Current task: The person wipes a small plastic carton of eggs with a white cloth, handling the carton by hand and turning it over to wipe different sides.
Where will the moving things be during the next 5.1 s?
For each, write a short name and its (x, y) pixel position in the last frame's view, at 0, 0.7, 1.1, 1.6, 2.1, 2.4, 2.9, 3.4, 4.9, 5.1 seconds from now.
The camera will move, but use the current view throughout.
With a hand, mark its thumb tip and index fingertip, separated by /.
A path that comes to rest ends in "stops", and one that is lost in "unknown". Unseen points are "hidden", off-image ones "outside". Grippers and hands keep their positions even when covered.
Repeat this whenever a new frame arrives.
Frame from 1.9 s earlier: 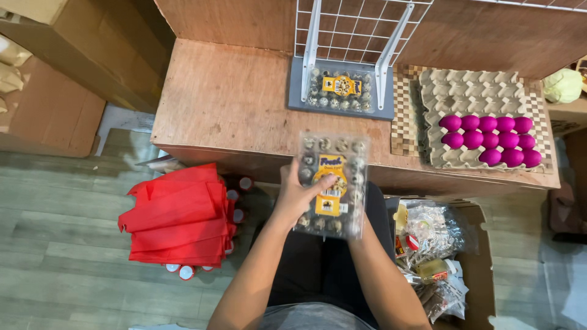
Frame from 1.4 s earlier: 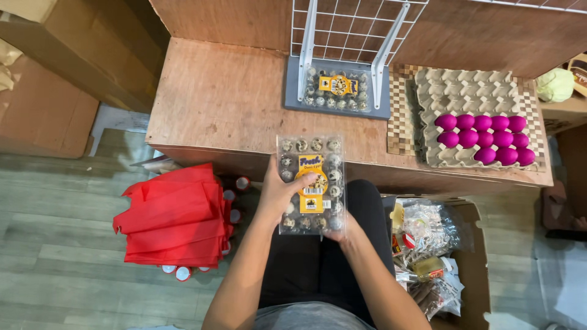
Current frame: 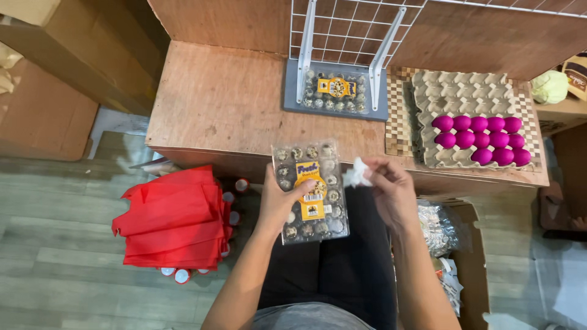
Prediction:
clear plastic quail egg carton with yellow label: (310, 192) (310, 184) (321, 204) (323, 198) (327, 197) (325, 202) (323, 206) (323, 201) (326, 169) (326, 160)
white cloth: (356, 174) (318, 215) (341, 168) (303, 221) (311, 210) (315, 171) (309, 163) (354, 159) hidden hidden
left hand: (318, 188)/(293, 170) (311, 182)/(288, 172) (321, 191)/(307, 182) (310, 164)/(323, 175) (281, 170)/(317, 179) (274, 170)/(315, 174) (297, 179)/(316, 174) (318, 200)/(314, 174) (302, 175)/(302, 163) (301, 187)/(302, 175)
right hand: (360, 180)/(363, 171) (306, 242)/(303, 237) (339, 174)/(339, 168) (307, 232)/(305, 229) (296, 240)/(294, 239) (301, 200)/(299, 201) (310, 166)/(307, 163) (361, 164)/(358, 160) (337, 173)/(342, 158) (337, 163)/(341, 150)

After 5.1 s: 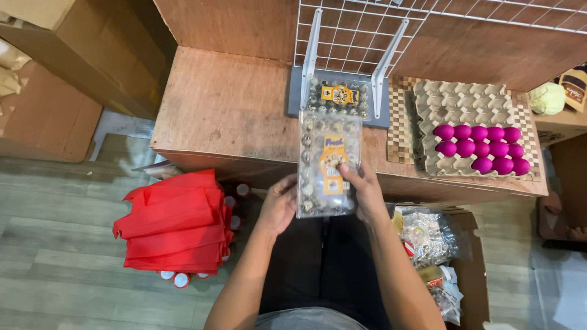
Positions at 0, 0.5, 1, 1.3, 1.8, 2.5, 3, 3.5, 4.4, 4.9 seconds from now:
clear plastic quail egg carton with yellow label: (329, 165) (331, 163) (324, 169) (329, 155) (328, 162) (315, 177) (321, 201) (321, 207) (344, 162) (347, 154)
white cloth: hidden (296, 174) hidden hidden hidden hidden (310, 145) (316, 149) (309, 177) (301, 161)
left hand: (304, 191)/(306, 179) (298, 188)/(295, 177) (310, 157)/(310, 149) (323, 184)/(325, 180) (318, 198)/(319, 202) (302, 174)/(302, 170) (297, 159)/(299, 150) (303, 165)/(308, 155) (304, 191)/(309, 177) (299, 185)/(308, 166)
right hand: (341, 168)/(344, 156) (340, 170)/(347, 158) (337, 172)/(339, 162) (341, 160)/(346, 150) (339, 166)/(341, 158) (330, 182)/(332, 169) (338, 201)/(338, 177) (336, 206)/(336, 180) (364, 169)/(362, 161) (365, 159)/(368, 145)

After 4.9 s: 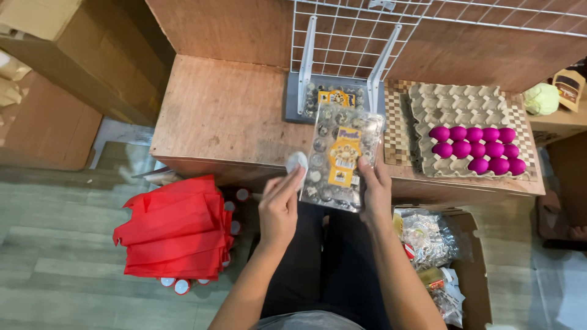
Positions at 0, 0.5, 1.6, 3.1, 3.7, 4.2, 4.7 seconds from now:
clear plastic quail egg carton with yellow label: (342, 158) (345, 152) (319, 184) (330, 160) (315, 177) (323, 180) (337, 125)
white cloth: (296, 165) (296, 180) (289, 128) (288, 174) hidden hidden (287, 172)
left hand: (295, 189)/(303, 170) (310, 206)/(324, 192) (279, 139)/(281, 136) (285, 187)/(286, 176) (309, 179)/(309, 174) (307, 181)/(305, 173) (284, 169)/(286, 162)
right hand: (360, 162)/(362, 149) (360, 159)/(366, 147) (338, 183)/(337, 169) (347, 162)/(351, 148) (337, 180)/(337, 168) (343, 183)/(344, 171) (344, 136)/(351, 135)

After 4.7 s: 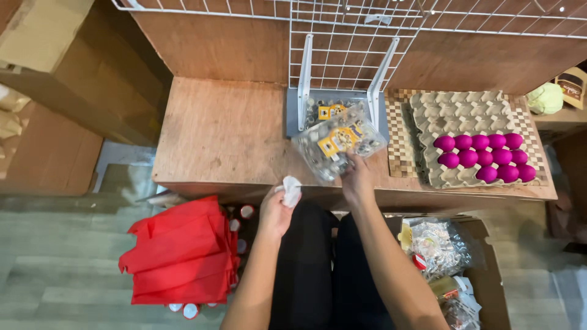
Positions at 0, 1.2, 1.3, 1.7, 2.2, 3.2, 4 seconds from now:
clear plastic quail egg carton with yellow label: (338, 142) (338, 111) stops
white cloth: (291, 191) (296, 135) (302, 147) (321, 176) (308, 179) (331, 181) (334, 211)
left hand: (288, 189)/(289, 180) (296, 132)/(294, 119) (302, 151)/(297, 134) (315, 171)/(312, 166) (297, 174)/(295, 175) (312, 176)/(314, 172) (332, 202)/(324, 197)
right hand: (347, 153)/(354, 151) (339, 138)/(332, 148) (331, 152)/(328, 154) (330, 171)/(329, 173) (331, 193)/(332, 188) (349, 174)/(357, 163) (363, 205)/(362, 186)

